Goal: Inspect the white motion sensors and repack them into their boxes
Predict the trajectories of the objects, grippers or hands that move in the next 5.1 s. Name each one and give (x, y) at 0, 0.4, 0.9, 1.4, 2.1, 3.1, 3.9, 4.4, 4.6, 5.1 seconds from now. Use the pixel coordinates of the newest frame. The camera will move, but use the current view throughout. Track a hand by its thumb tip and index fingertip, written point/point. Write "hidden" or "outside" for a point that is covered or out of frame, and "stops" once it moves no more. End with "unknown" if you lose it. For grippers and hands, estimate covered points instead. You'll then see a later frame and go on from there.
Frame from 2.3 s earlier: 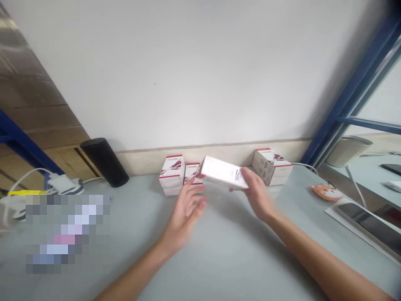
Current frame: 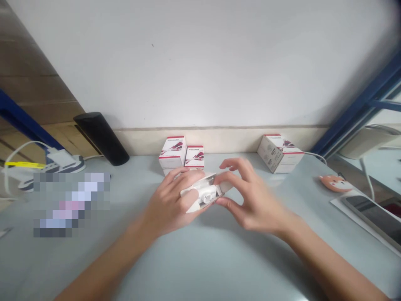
white and red sensor box: (203, 194) (201, 195) (202, 186) (202, 181) (206, 184) (211, 188) (218, 165) (235, 154) (235, 155) (226, 159)
white motion sensor: hidden hidden hidden hidden hidden hidden (248, 159) (301, 145) (287, 145) (217, 189)
clear plastic bag: hidden hidden hidden hidden hidden hidden (251, 156) (306, 143) (291, 144) (218, 182)
white mounting bracket plate: (207, 196) (207, 196) (204, 188) (204, 184) (215, 186) hidden (241, 173) stops
small white bracket joint: hidden (216, 189) (228, 172) (234, 172) hidden hidden (231, 178) stops
left hand: (209, 196)/(200, 200) (210, 194)/(203, 198) (206, 192)/(201, 188) (201, 193)/(201, 179) (202, 195)/(205, 185) (206, 199)/(223, 194) (211, 180)/(234, 164) (239, 154)/(246, 144) (238, 154)/(244, 143) (215, 187)/(224, 192)
right hand: (219, 200)/(217, 186) (219, 197)/(213, 184) (229, 179)/(230, 169) (234, 175)/(231, 169) (224, 189)/(226, 187) (224, 175)/(220, 178) (266, 145)/(260, 149) (345, 138)/(337, 137) (317, 138)/(312, 139) (231, 162)/(227, 163)

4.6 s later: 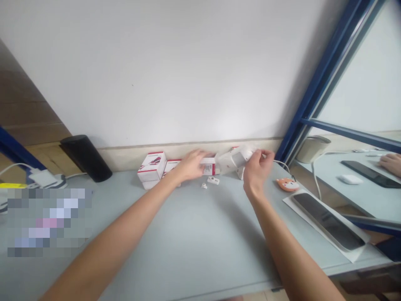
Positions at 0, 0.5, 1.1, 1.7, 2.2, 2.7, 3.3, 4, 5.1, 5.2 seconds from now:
white and red sensor box: (207, 166) (199, 171) stops
white motion sensor: (241, 156) (182, 196) (178, 193) (177, 199) (177, 200) (182, 200) (189, 204) (182, 211) stops
clear plastic bag: (242, 156) (184, 190) (193, 140) (193, 162) (187, 156) (191, 161) (191, 161) hidden hidden hidden
left hand: (206, 166)/(212, 156) (181, 194)/(191, 199) (178, 192)/(186, 191) (182, 200)/(187, 203) (182, 199)/(188, 201) (177, 188)/(192, 192) (183, 198)/(198, 205) (177, 200)/(191, 212) (173, 202)/(189, 209) (173, 202)/(189, 209)
right hand: (258, 150)/(257, 151) (190, 173)/(191, 174) (212, 133)/(213, 131) (188, 166)/(195, 161) (188, 153)/(195, 149) (187, 176)/(196, 189) (238, 140)/(236, 149) (252, 137)/(249, 148) stops

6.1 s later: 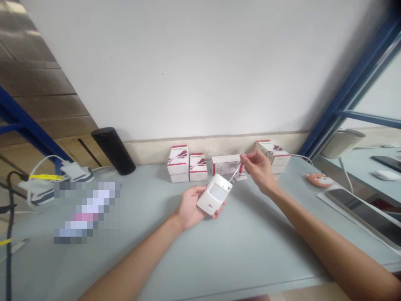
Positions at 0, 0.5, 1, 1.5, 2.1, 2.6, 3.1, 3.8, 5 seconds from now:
white motion sensor: (214, 196) (210, 192) (205, 184) (196, 178) (210, 191) (211, 188) (211, 186) (208, 183) (204, 185)
clear plastic bag: hidden hidden hidden (218, 155) (224, 161) (221, 159) (222, 158) (218, 158) (209, 157)
left hand: (208, 188)/(222, 192) (204, 184)/(219, 187) (200, 177)/(212, 177) (192, 174)/(202, 167) (205, 183)/(218, 182) (204, 178)/(213, 172) (205, 177)/(204, 166) (201, 176)/(205, 166) (199, 173)/(209, 175)
right hand: (242, 155)/(249, 162) (228, 168)/(229, 177) (237, 163)/(232, 161) (223, 152)/(221, 153) (235, 163)/(232, 163) (231, 167)/(227, 168) (237, 162)/(232, 162) (235, 162)/(229, 156) (217, 182)/(210, 180)

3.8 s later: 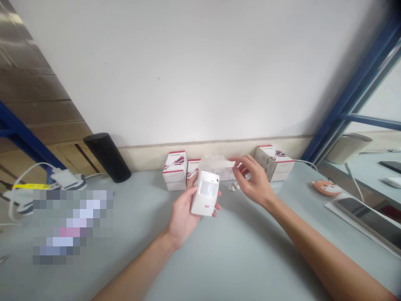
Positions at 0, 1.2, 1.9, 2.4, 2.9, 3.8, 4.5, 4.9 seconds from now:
white motion sensor: (206, 193) (202, 195) (210, 190) (211, 189) (212, 187) (207, 191) (196, 178) (200, 180)
clear plastic bag: (216, 166) (207, 164) (207, 166) (214, 172) (211, 185) (207, 191) (196, 178) (199, 180)
left hand: (198, 185)/(203, 173) (196, 182)/(207, 184) (208, 188)/(210, 180) (210, 193)/(210, 183) (213, 197)/(211, 181) (215, 197)/(207, 184) (182, 171)/(185, 166) (188, 175)/(191, 168)
right hand: (235, 170)/(229, 163) (216, 192)/(208, 190) (215, 186)/(215, 185) (218, 196)/(214, 188) (216, 197)/(210, 181) (212, 207)/(204, 191) (223, 177)/(219, 174) (214, 181)/(218, 179)

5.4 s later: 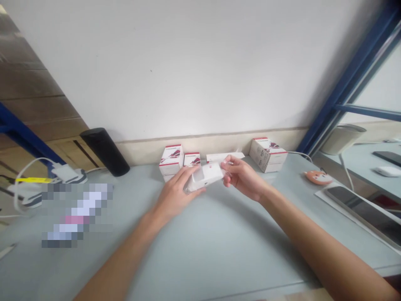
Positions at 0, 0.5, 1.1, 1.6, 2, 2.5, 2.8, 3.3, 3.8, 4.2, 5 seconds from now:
white and red sensor box: (222, 161) (222, 161) (222, 161) (222, 161) (222, 161) (227, 162) (218, 174) (199, 196) (198, 194) (199, 193) (199, 183)
white motion sensor: (206, 176) (201, 184) (204, 171) (193, 179) (197, 184) (278, 136) (253, 134) (197, 174) (198, 185) (196, 188) (198, 181)
clear plastic bag: (206, 176) (201, 184) (204, 171) (193, 178) (197, 180) (279, 134) (255, 132) (197, 171) (197, 183) (196, 187) (198, 180)
white mounting bracket plate: (235, 177) (235, 177) (235, 177) (235, 177) (235, 177) (235, 177) (235, 177) (235, 177) (235, 177) (235, 177) (233, 157)
left hand: (203, 190)/(199, 169) (193, 174)/(197, 171) (201, 177)/(202, 184) (181, 165)/(194, 174) (191, 162)/(198, 171) (238, 162)/(234, 147) (222, 171)/(216, 154) (197, 194)/(188, 171) (198, 202)/(185, 172) (198, 205)/(185, 179) (197, 197)/(179, 185)
right hand: (220, 167)/(228, 167) (214, 176)/(222, 184) (215, 170)/(221, 176) (205, 185)/(212, 179) (199, 205)/(196, 162) (266, 138)/(295, 127) (242, 149)/(266, 120) (207, 193)/(201, 179) (208, 196)/(200, 180) (203, 204)/(192, 200) (234, 162)/(231, 159)

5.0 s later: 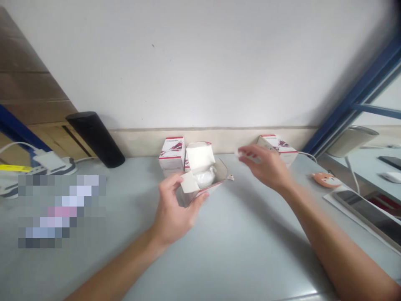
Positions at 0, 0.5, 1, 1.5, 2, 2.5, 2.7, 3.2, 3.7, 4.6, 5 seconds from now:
white and red sensor box: (204, 181) (204, 184) (205, 185) (202, 183) (203, 184) (199, 183) (202, 189) (205, 192) (208, 194) (207, 192) (202, 169)
white mounting bracket plate: (240, 154) (208, 185) (206, 179) (204, 179) (208, 181) (202, 176) (200, 172) (207, 176) hidden hidden hidden
small white bracket joint: (231, 177) (231, 177) (231, 177) (242, 157) (216, 172) hidden hidden hidden hidden hidden hidden
left hand: (202, 196)/(183, 182) (207, 203)/(199, 193) (205, 200)/(189, 189) (201, 196)/(191, 194) (205, 198)/(195, 197) (202, 196)/(183, 184) (202, 195)/(179, 172) (203, 197)/(199, 181) (203, 199)/(201, 183) (204, 198)/(204, 180) (176, 168)/(169, 155)
right hand: (242, 159)/(239, 155) (221, 182)/(211, 187) (241, 160)/(230, 151) (242, 156)/(236, 148) (217, 176)/(222, 180) (219, 184)/(215, 178) (219, 183)/(219, 157) (220, 182)/(224, 150) (220, 178)/(217, 163) (219, 186)/(214, 184) (207, 189)/(215, 153)

